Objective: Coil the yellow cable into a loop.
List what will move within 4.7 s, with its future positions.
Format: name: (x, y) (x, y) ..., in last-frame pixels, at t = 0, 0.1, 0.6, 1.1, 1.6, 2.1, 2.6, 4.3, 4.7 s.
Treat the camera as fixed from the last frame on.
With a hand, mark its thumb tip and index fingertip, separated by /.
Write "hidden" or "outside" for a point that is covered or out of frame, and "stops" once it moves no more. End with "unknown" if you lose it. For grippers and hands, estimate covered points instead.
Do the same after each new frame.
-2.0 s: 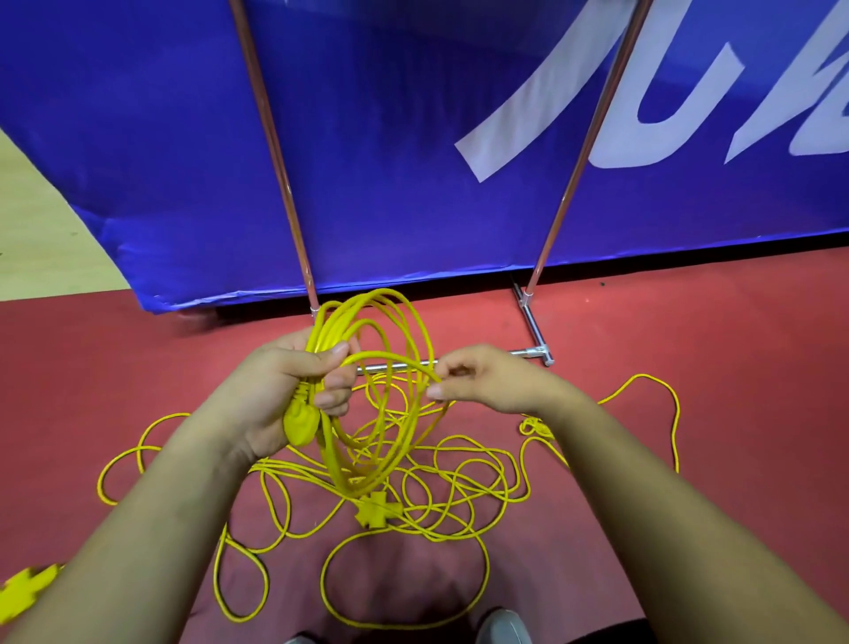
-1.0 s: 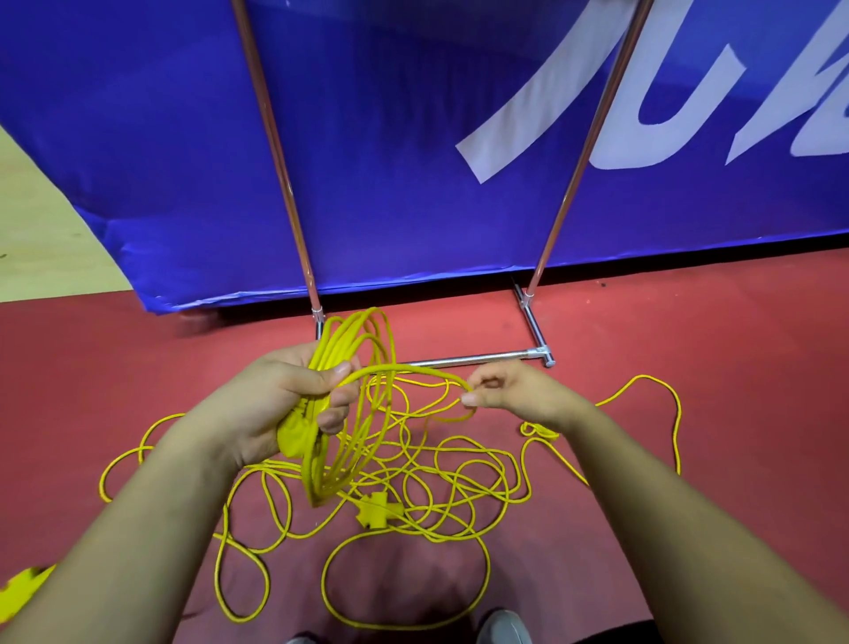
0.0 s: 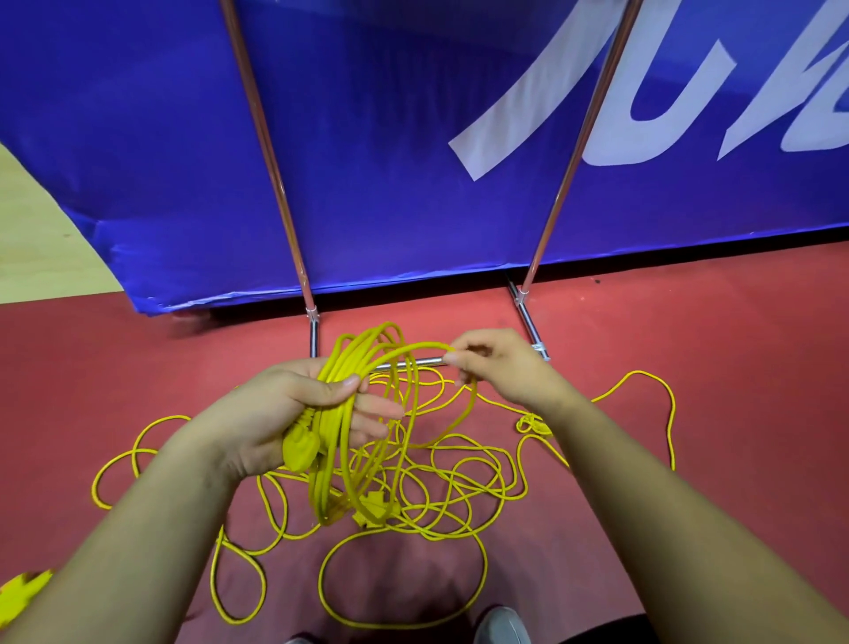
yellow extension cable: (338, 414) (338, 424) (343, 412) (308, 359) (328, 394) (325, 414) (339, 400) (339, 433) (330, 422)
left hand: (374, 390)/(372, 390) (379, 401)/(388, 403) (372, 371)/(376, 380) (305, 309)/(318, 306) (369, 354)/(365, 360) (363, 385)/(374, 376) (340, 346)/(344, 356) (367, 397)/(367, 400) (354, 397)/(360, 396)
right hand: (446, 358)/(451, 366) (448, 332)/(445, 340) (438, 350)/(441, 354) (438, 401)/(451, 400) (395, 389)/(395, 399) (442, 333)/(441, 341) (427, 385)/(435, 393) (393, 371)/(388, 368) (447, 338)/(436, 348)

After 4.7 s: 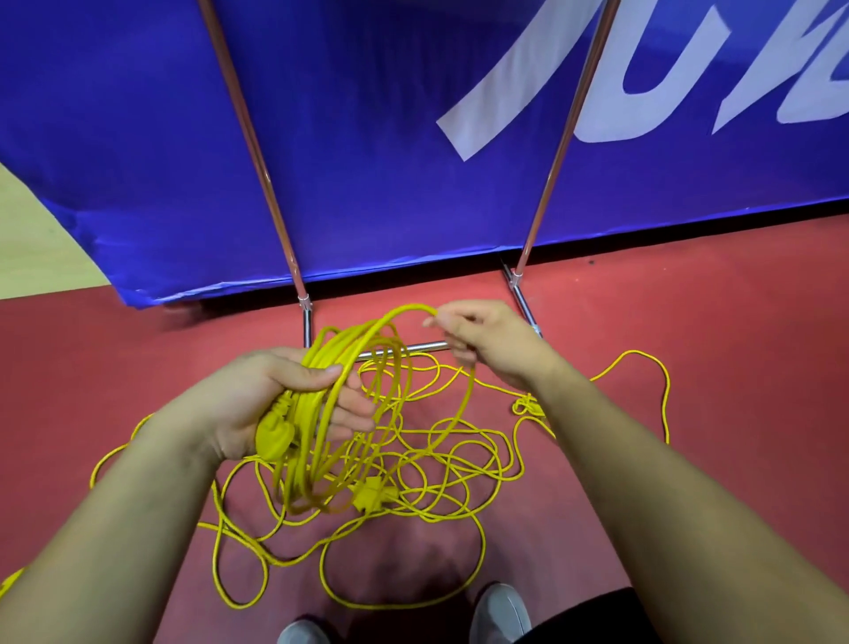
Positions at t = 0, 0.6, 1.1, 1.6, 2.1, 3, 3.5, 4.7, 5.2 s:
yellow extension cable: (318, 409) (330, 411) (317, 403) (293, 356) (286, 360) (298, 396) (319, 396) (291, 408) (314, 425)
left hand: (339, 382)/(348, 382) (344, 360)/(359, 363) (320, 350)/(335, 360) (285, 304)/(299, 308) (296, 305)/(316, 307) (337, 360)/(358, 353) (323, 336)/(322, 332) unknown
right hand: (436, 321)/(425, 331) (395, 345)/(407, 345) (460, 303)/(459, 317) (451, 364)/(459, 378) (454, 335)/(457, 340) (444, 311)/(439, 321) (408, 379)/(425, 389) (451, 302)/(447, 316) (383, 344)/(387, 346)

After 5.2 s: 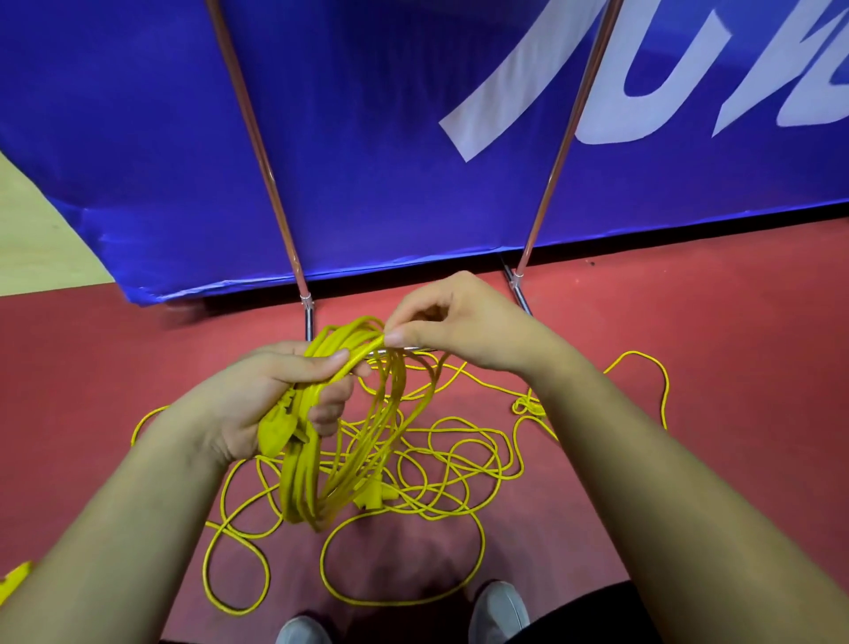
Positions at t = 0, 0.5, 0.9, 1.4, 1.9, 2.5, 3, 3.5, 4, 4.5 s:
yellow extension cable: (318, 418) (315, 418) (299, 382) (303, 378) (283, 366) (322, 405) (315, 404) (300, 400) (306, 411) (320, 419)
right hand: (387, 339)/(390, 341) (441, 334)/(440, 337) (449, 369)/(460, 369) (478, 356)/(484, 362) (474, 332)/(469, 338) (433, 375)/(440, 383) (383, 346)/(397, 356) (442, 352)/(439, 360) (424, 354)/(429, 366) (376, 358)/(382, 366)

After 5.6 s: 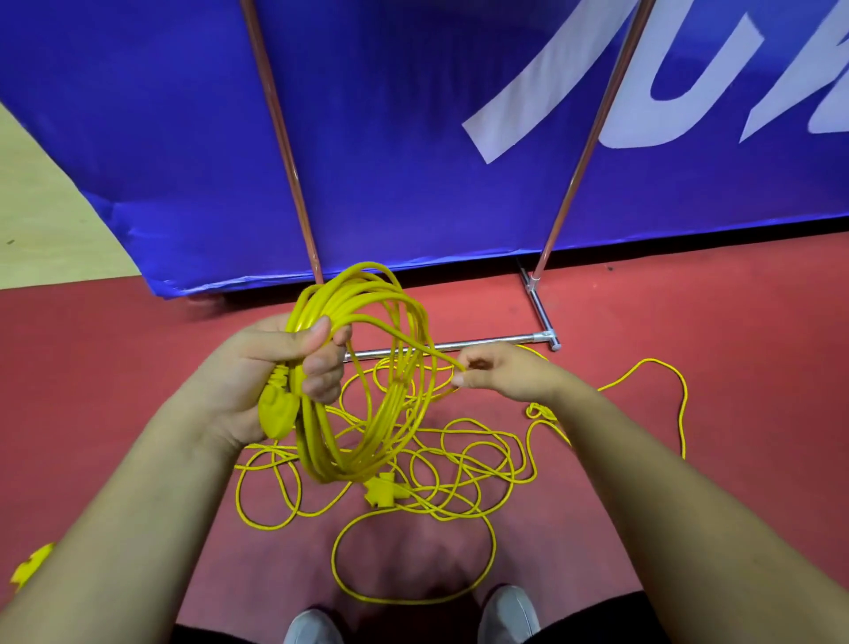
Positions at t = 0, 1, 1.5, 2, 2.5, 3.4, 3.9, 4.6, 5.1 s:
yellow extension cable: (338, 385) (349, 406) (319, 394) (349, 406) (329, 406) (322, 397) (346, 413) (342, 421) (313, 367)
left hand: (339, 327)/(348, 338) (398, 364)/(405, 363) (363, 359)/(380, 356) (362, 337)/(344, 336) (366, 373)/(387, 364) (333, 352)/(354, 340) (360, 353)/(355, 348) (368, 370)/(375, 377) (312, 292)/(334, 304)
right hand: (453, 379)/(469, 383) (403, 342)/(415, 352) (470, 307)/(461, 317) (410, 366)/(431, 385) (422, 333)/(420, 344) (459, 329)/(462, 348) (431, 380)/(455, 386) (435, 321)/(437, 328) (473, 399)/(482, 394)

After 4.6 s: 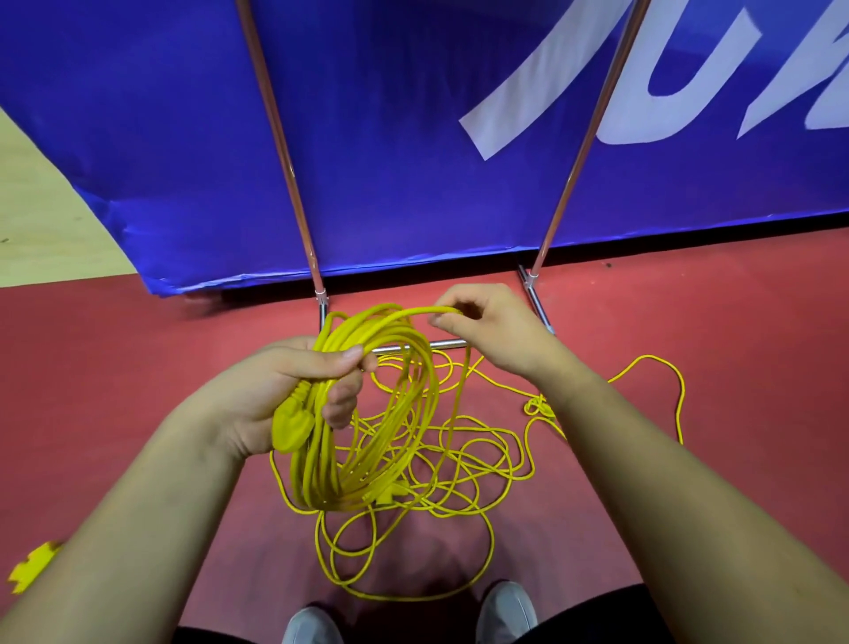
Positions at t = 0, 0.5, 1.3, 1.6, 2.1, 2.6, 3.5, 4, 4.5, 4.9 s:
yellow extension cable: (338, 418) (310, 364) (332, 391) (310, 386) (332, 398) (315, 391) (324, 400) (311, 407) (337, 419) (330, 385)
left hand: (363, 366)/(371, 374) (308, 288)/(329, 300) (320, 314)/(327, 311) (355, 364)/(374, 353) (351, 346)/(355, 348) (337, 347)/(351, 343) (340, 336)/(339, 333) (327, 310)/(356, 355) (348, 343)/(354, 357) (324, 284)/(337, 298)
right hand: (431, 317)/(434, 325) (470, 396)/(480, 391) (435, 388)/(450, 393) (463, 306)/(460, 310) (397, 355)/(412, 365) (407, 380)/(389, 362) (420, 383)/(434, 386) (426, 320)/(421, 312) (414, 335)/(409, 330) (435, 360)/(442, 364)

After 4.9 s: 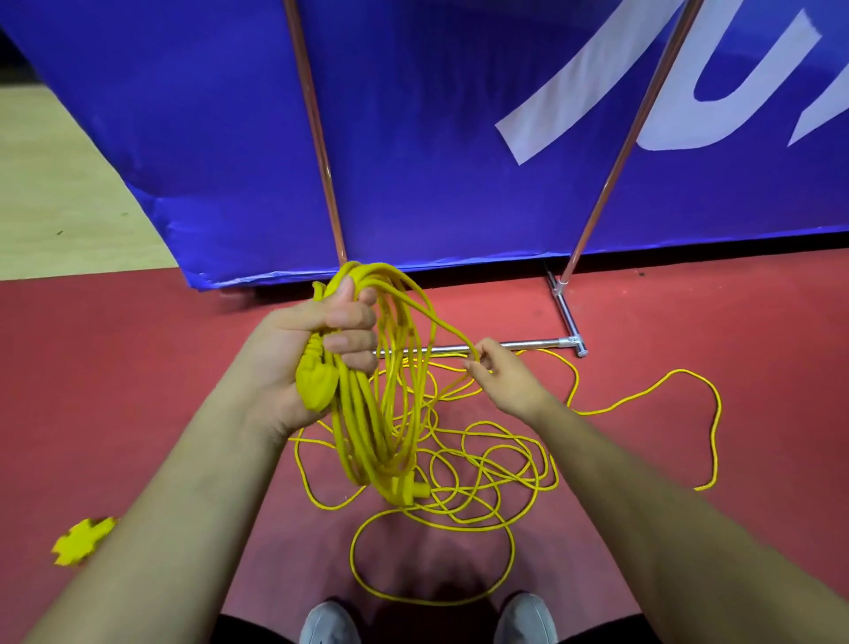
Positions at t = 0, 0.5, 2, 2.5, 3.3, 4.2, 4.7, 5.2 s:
yellow extension cable: (365, 385) (344, 374) (379, 409) (358, 406) (364, 415) (369, 410) (339, 389) (332, 373)
left hand: (370, 286)/(383, 300) (354, 287)/(364, 295) (419, 351)/(420, 362) (394, 351)/(393, 358) (418, 380)/(413, 382) (380, 338)/(390, 348) (339, 318)/(352, 318) (322, 281)/(338, 287)
right hand: (466, 364)/(473, 369) (472, 345)/(474, 360) (430, 322)/(441, 338) (446, 373)/(467, 377) (409, 353)/(415, 339) (452, 350)/(458, 355) (466, 357)/(467, 361) (481, 397)/(490, 401)

